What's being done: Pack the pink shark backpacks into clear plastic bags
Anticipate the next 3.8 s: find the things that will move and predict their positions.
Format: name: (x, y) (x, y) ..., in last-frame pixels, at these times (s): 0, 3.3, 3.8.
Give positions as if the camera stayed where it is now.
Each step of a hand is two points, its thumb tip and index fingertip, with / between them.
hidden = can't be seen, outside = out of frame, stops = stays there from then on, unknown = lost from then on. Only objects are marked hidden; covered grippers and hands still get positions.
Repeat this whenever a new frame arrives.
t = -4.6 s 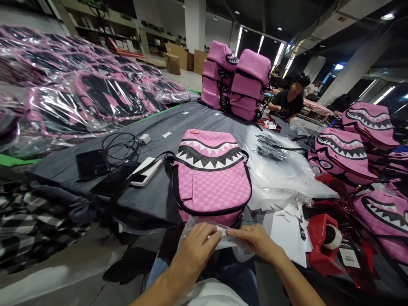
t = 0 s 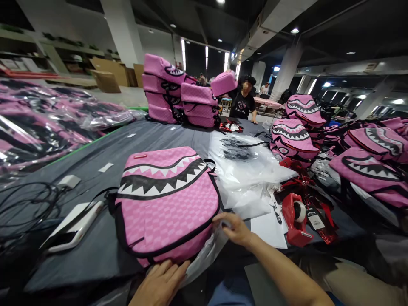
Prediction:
pink shark backpack: (168, 202) (160, 209) (167, 208)
translucent white wrapping sheet: (205, 255) (180, 253) (177, 271)
right hand: (223, 228)/(213, 225) (192, 240)/(199, 241) (200, 261)/(198, 252)

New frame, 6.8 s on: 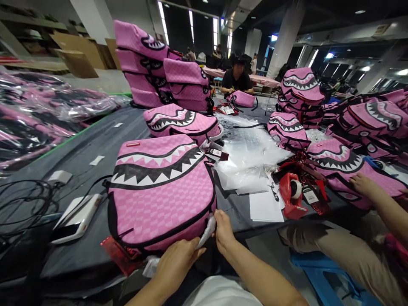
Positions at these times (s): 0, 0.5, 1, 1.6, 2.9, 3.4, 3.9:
pink shark backpack: (162, 194) (163, 192) (164, 191) (166, 185) hidden hidden hidden
translucent white wrapping sheet: (205, 235) (204, 231) (188, 249) (185, 239) hidden hidden hidden
left hand: (201, 249)/(197, 255) (197, 246)/(196, 252) (160, 259)/(178, 250) (156, 247)/(167, 240) unknown
right hand: (214, 209)/(214, 220) (217, 206)/(215, 216) (195, 253)/(201, 240) (192, 245)/(202, 230) (250, 217)/(249, 207) (300, 200)/(299, 208) (266, 219)/(263, 228)

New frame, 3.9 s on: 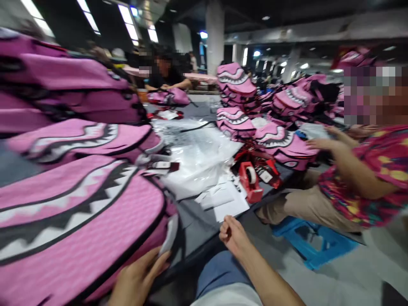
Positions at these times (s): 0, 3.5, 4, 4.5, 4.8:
translucent white wrapping sheet: hidden (225, 207) (224, 203) (193, 238) (180, 276)
right hand: (225, 213)/(228, 222) (227, 213)/(227, 218) (220, 204)/(224, 189) (205, 243)/(205, 245) (176, 270)/(190, 253)

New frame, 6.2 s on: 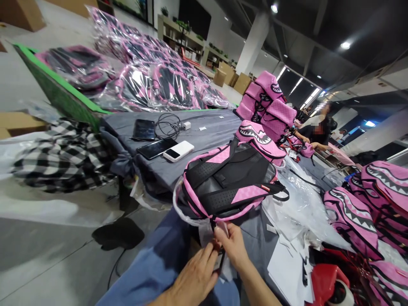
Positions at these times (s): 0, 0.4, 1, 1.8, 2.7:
translucent white wrapping sheet: (212, 234) (211, 232) (214, 237) (232, 238) (209, 233)
left hand: (214, 266)/(222, 249) (205, 232)/(203, 227) unknown
right hand: (214, 229)/(217, 236) (215, 231)/(216, 235) (225, 224)/(220, 226) (213, 238)/(206, 238) (205, 231)/(206, 237)

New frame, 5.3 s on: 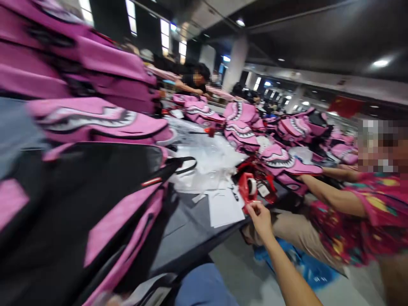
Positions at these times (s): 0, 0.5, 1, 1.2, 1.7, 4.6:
pink shark backpack: (80, 221) (80, 221) (80, 221) (80, 221) (80, 221) (109, 209)
translucent white wrapping sheet: hidden hidden (106, 302) (112, 298) (116, 298) hidden
right hand: (248, 205)/(247, 209) (257, 194)/(258, 202) (218, 216)/(222, 226) (118, 301)/(138, 292) (110, 286)/(121, 287) outside

